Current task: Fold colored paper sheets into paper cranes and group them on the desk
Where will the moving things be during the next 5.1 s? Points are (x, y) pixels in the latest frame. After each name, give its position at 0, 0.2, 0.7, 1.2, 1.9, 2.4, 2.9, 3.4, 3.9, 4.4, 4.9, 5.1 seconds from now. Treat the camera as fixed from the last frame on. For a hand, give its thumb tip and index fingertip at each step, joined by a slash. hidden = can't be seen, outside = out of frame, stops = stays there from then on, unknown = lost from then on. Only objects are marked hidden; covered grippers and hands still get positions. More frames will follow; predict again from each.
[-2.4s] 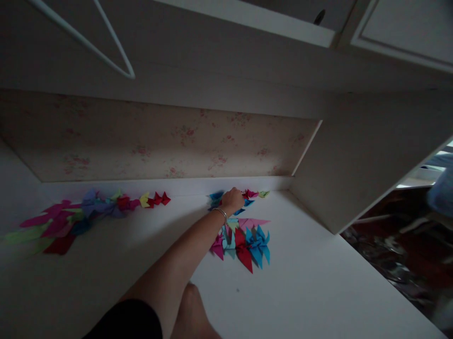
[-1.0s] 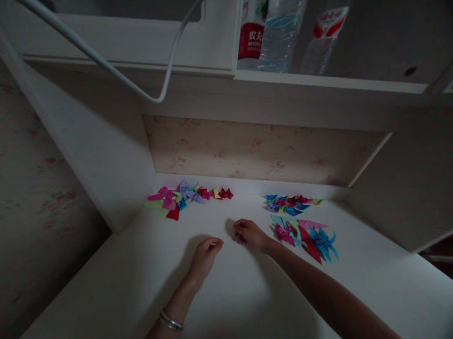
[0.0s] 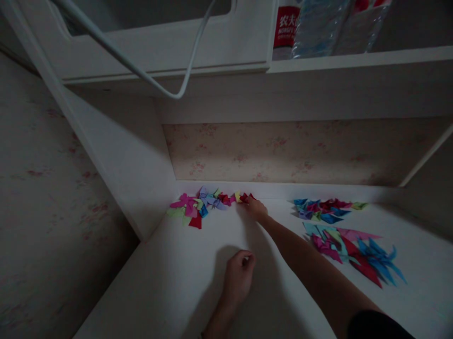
yellow paper crane: (239, 197) (238, 196) (242, 193) (263, 260) (266, 265) (266, 265) (267, 265) stops
left hand: (254, 255)/(257, 258) (254, 256)/(258, 260) (253, 257)/(258, 261) (256, 253)/(257, 253) (263, 262)/(261, 263) (262, 260)/(259, 266) (262, 261)/(260, 267) stops
right hand: (245, 203)/(246, 202) (239, 202)/(240, 201) (243, 197)/(243, 198) (274, 268)/(271, 266) (276, 261)/(271, 257) (276, 262)/(270, 258) (277, 261)/(272, 264) (274, 262)/(271, 266) stops

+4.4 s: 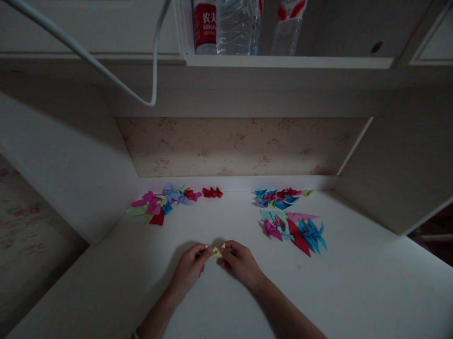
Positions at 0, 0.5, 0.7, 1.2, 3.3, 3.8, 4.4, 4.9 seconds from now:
yellow paper crane: (216, 252) (216, 253) (216, 253) (216, 252) (302, 197) stops
right hand: (221, 248)/(220, 254) (221, 248)/(220, 253) (221, 249)/(219, 254) (221, 248)/(220, 253) (305, 197)/(307, 197) unknown

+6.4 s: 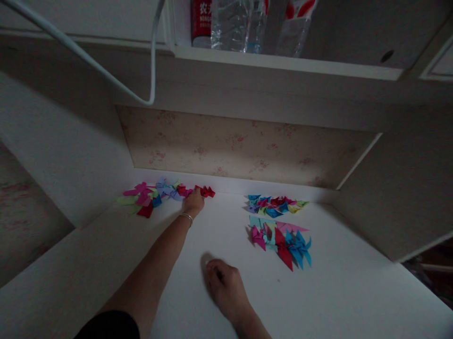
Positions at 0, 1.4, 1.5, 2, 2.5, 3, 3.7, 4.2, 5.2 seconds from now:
red paper crane: (202, 191) (212, 252) stops
left hand: (202, 197)/(200, 193) (200, 254)/(205, 249) (200, 253)/(205, 249) (203, 252)/(206, 247) (203, 251)/(205, 258) (202, 250)/(202, 258) (202, 250)/(204, 257) stops
right hand: (213, 269)/(205, 273) (222, 255)/(219, 258) (224, 253)/(221, 258) (222, 256)/(220, 258) (221, 255)/(219, 259) (218, 258)/(216, 267) (216, 260)/(214, 268) (218, 258)/(216, 272) (218, 259)/(217, 273)

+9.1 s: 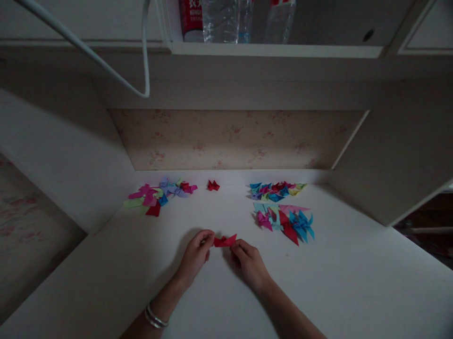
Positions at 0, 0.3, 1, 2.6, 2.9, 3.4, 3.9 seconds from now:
red paper crane: (225, 241) (226, 241) (226, 241) (264, 203) (296, 192) (293, 198) (290, 196)
left hand: (214, 235)/(216, 236) (215, 235)/(215, 238) (216, 236)/(215, 239) (254, 200)/(254, 200) (286, 188)/(290, 189) (287, 195)/(289, 195) (285, 193)/(285, 194)

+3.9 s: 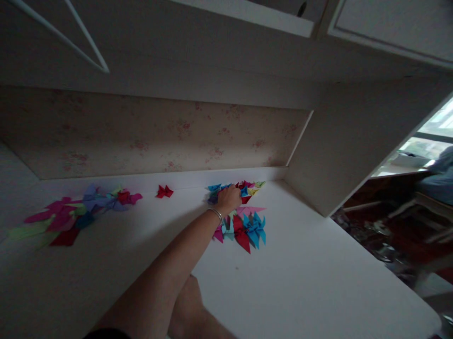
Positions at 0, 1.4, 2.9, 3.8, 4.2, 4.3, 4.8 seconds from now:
lavender paper crane: (108, 202) (108, 202) (100, 207) (150, 259) (148, 266) (145, 268) (152, 267)
left hand: (239, 197)/(241, 197) (137, 284)/(145, 277) (142, 280)/(150, 279) (132, 273)/(143, 258) (133, 271)/(142, 263) (132, 271)/(140, 267) (137, 279)/(146, 275)
right hand: (152, 296)/(146, 298) (160, 273)/(158, 285) (99, 216)/(98, 216) (147, 282)/(145, 276) (143, 290)/(140, 284) (145, 288)/(143, 286) (143, 284)/(150, 262)

